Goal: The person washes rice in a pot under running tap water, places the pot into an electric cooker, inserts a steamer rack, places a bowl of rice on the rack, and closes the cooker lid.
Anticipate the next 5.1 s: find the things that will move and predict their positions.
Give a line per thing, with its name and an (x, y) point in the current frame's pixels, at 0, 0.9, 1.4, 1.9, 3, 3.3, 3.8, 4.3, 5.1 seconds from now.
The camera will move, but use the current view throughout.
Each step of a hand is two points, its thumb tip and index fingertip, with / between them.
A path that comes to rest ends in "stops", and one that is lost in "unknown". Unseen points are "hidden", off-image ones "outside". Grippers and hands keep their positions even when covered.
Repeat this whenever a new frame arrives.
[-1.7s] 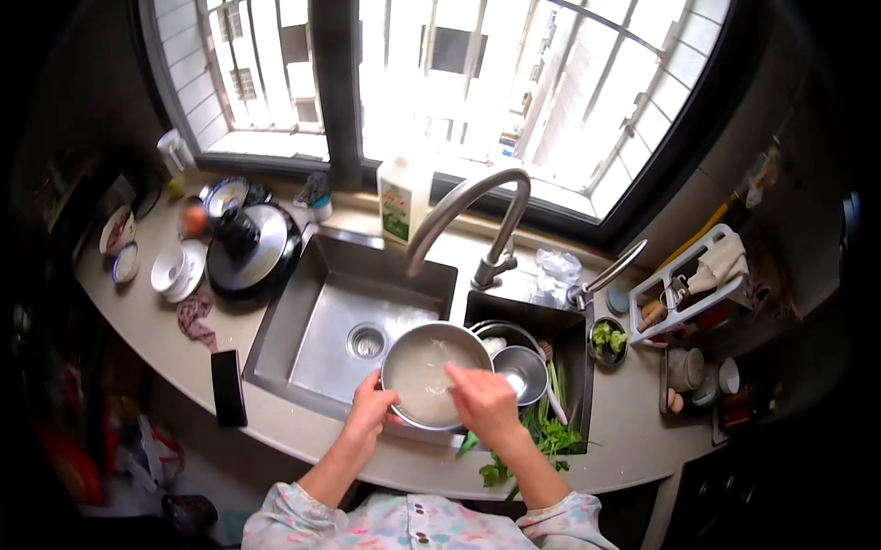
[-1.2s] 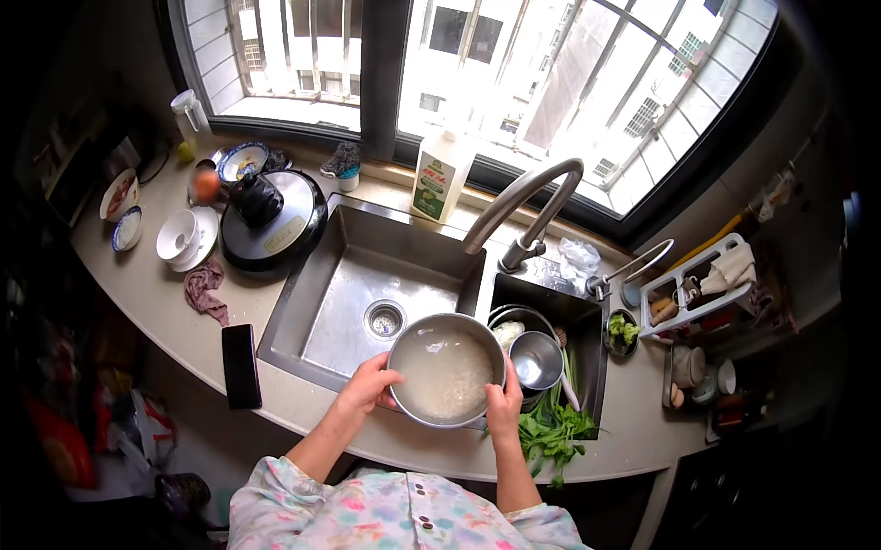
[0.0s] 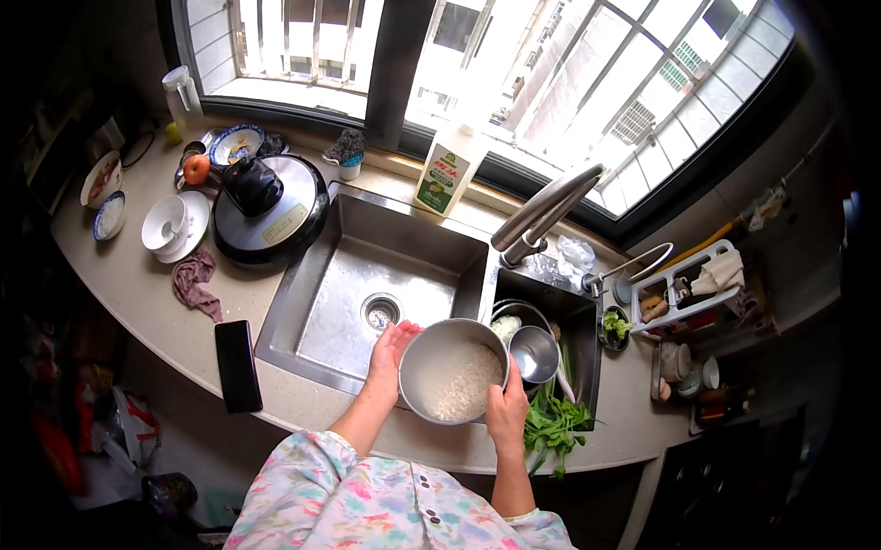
metal inner pot with rice: (454, 371) (445, 369) (442, 369) (440, 367) (434, 362) (435, 362) (439, 363) (485, 359) (545, 336)
left hand: (391, 324)/(409, 326) (394, 327)/(403, 331) (392, 328)/(402, 330) (391, 328)/(400, 330) (393, 329)/(404, 331) (395, 330)/(406, 333) (401, 329)/(418, 338) (423, 327)/(405, 318) (530, 363)/(516, 337)
right hand: (499, 388)/(510, 356) (486, 386)/(509, 345) (483, 383)/(503, 345) (479, 378)/(498, 339) (469, 369)/(487, 331) (463, 366)/(485, 326) (462, 364)/(484, 323) (531, 370)/(535, 348) (588, 307)/(595, 291)

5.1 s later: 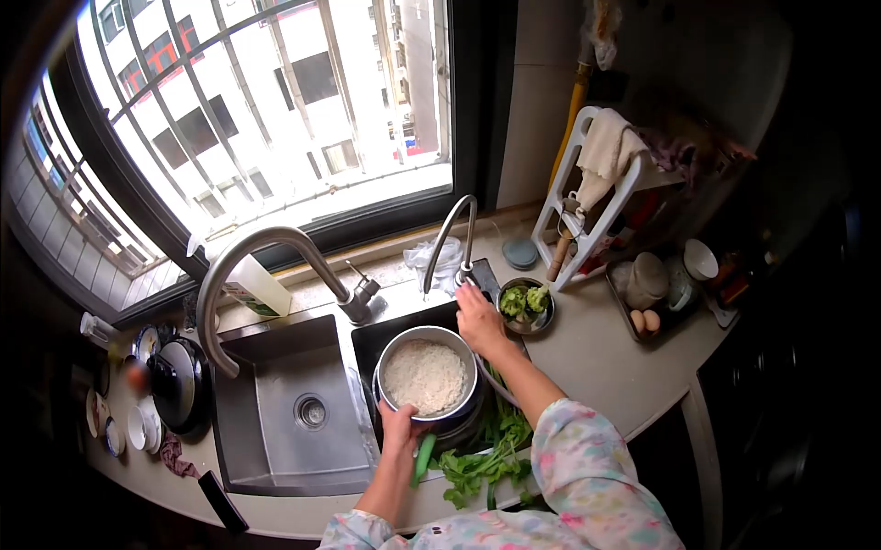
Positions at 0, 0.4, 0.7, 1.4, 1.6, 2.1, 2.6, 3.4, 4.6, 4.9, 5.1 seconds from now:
metal inner pot with rice: (427, 373) (429, 374) (441, 378) stops
left hand: (415, 412)/(397, 389) (410, 406)/(401, 383) (410, 399)/(404, 383) (415, 404)/(409, 386) (414, 404)/(408, 386) (417, 406)/(414, 386) (418, 407)/(414, 386) (416, 406)/(412, 389) (421, 413)/(418, 397) stops
right hand: (461, 313)/(461, 289) (466, 329)/(463, 308) (484, 375)/(482, 347) (481, 383)/(489, 364) (482, 385)/(488, 364) (484, 388)/(493, 369) (485, 386)/(493, 374) (485, 387)/(493, 373) (481, 381)/(488, 363) stops

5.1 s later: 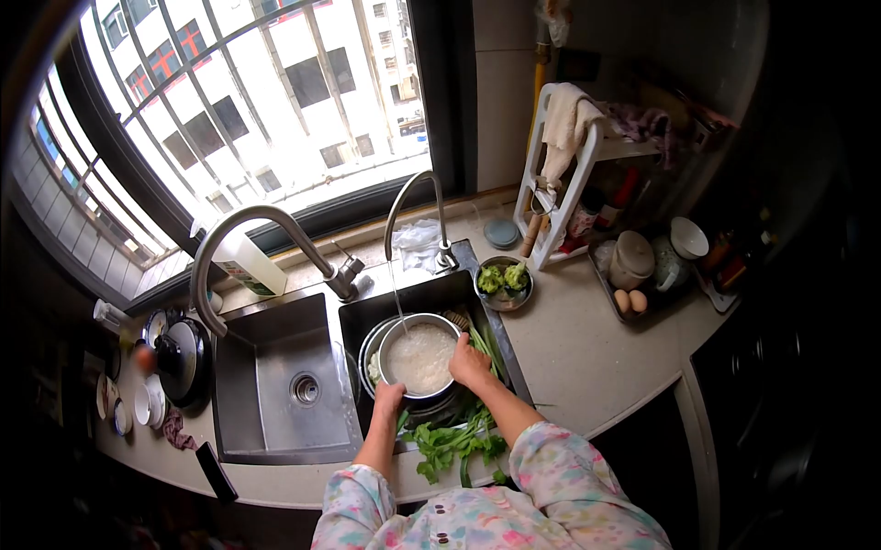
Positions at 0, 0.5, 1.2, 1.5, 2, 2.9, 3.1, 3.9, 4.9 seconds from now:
left hand: (403, 389)/(402, 376) (403, 387)/(403, 372) (390, 378)/(386, 372) (391, 379)/(387, 371) (397, 373)/(392, 370) (393, 360)/(381, 360) (414, 363)/(404, 369) (394, 380)/(389, 367) (395, 380)/(390, 365)

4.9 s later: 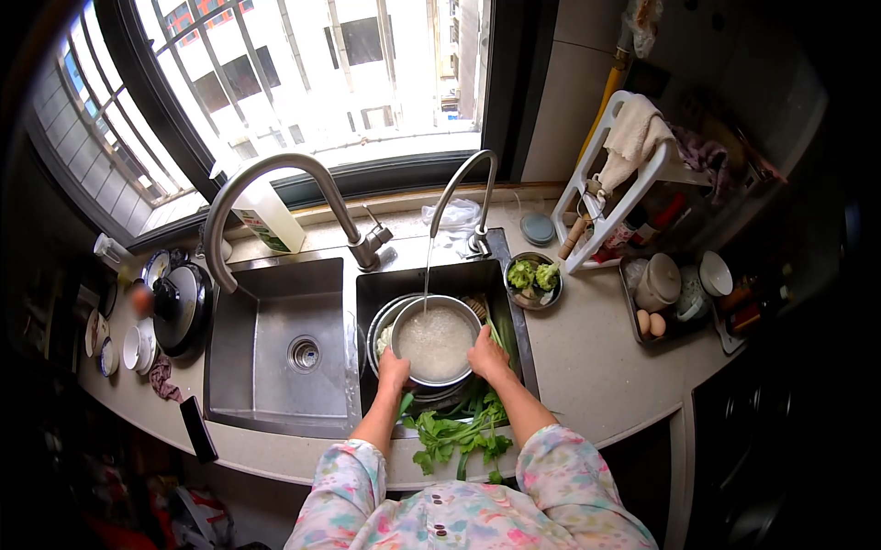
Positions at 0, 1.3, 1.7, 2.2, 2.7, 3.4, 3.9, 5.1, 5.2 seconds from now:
metal inner pot with rice: (438, 340) (436, 340) (436, 341) (436, 342) (435, 344) (435, 343) (435, 343) (292, 427) (272, 435)
left hand: (403, 361)/(400, 345) (403, 361)/(402, 346) (403, 362)/(403, 346) (406, 365)/(406, 349) (406, 370)/(408, 352) (406, 370)/(404, 354) (406, 370)/(405, 355) (276, 461)/(275, 445) (259, 469)/(258, 453)
right hand: (474, 348)/(487, 335) (475, 348)/(487, 334) (475, 347)/(487, 333) (475, 347)/(487, 332) (475, 346)/(483, 336) (477, 262)/(476, 257) (483, 247)/(490, 241) (316, 446)/(317, 443) (299, 455)/(300, 452)

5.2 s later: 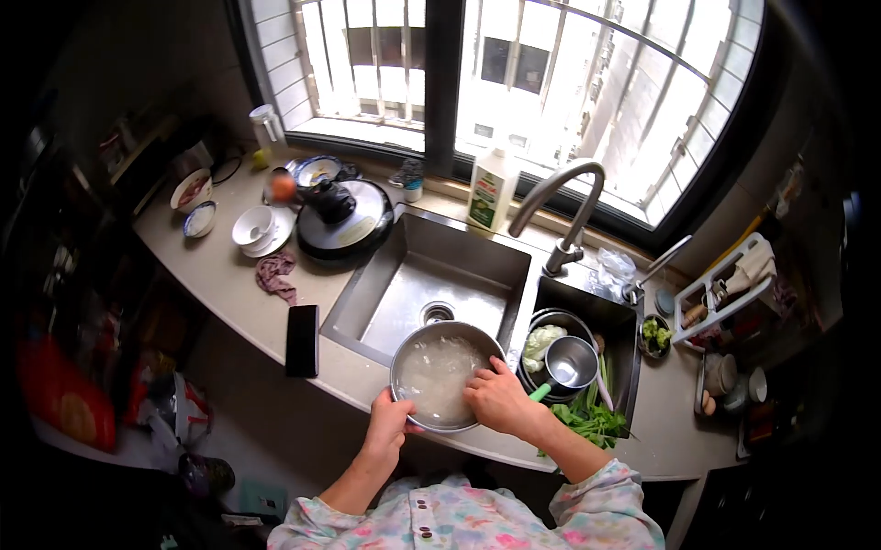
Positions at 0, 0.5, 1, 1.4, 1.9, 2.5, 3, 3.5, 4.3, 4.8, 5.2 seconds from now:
metal inner pot with rice: (447, 375) (317, 389) (240, 382) (204, 347) (193, 325) (219, 311) (348, 335) (381, 338) (222, 309) (160, 308) (148, 288)
left hand: (412, 405)/(412, 389) (292, 423)/(292, 403) (226, 414)/(224, 404) (190, 377)/(190, 367) (176, 351)/(179, 342) (203, 326)/(216, 313) (313, 344)/(322, 338) (343, 348)/(355, 341) (196, 325)/(209, 310) (147, 328)/(152, 320) (136, 309)/(140, 303)
right hand: (477, 402)/(476, 399) (317, 421)/(302, 409) (237, 400)/(228, 394) (226, 351)/(217, 344) (190, 338)/(188, 331) (229, 308)/(224, 295) (387, 327)/(396, 316) (428, 327)/(436, 319) (204, 326)/(198, 308) (168, 320)/(167, 315) (141, 295)/(138, 291)

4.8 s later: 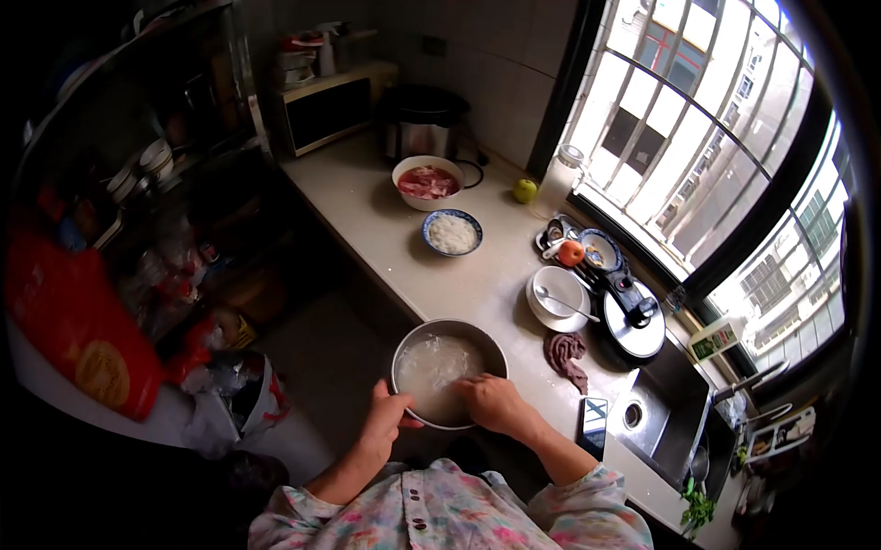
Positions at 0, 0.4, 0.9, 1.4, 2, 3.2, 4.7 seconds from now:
metal inner pot with rice: (449, 374) (392, 317) (356, 218) (348, 135) (398, 79) (423, 119) hidden
left hand: (411, 398)/(408, 380) (357, 343)/(355, 328) (325, 233)/(326, 227) (320, 148)/(326, 146) (374, 74)/(379, 71) (409, 105)/(408, 109) (410, 169)/(409, 168)
right hand: (470, 400)/(462, 388) (377, 325)/(366, 314) (367, 228)/(358, 216) (381, 129)/(383, 110) (428, 76)/(432, 74) (442, 117)/(446, 114) (563, 290)/(568, 287)

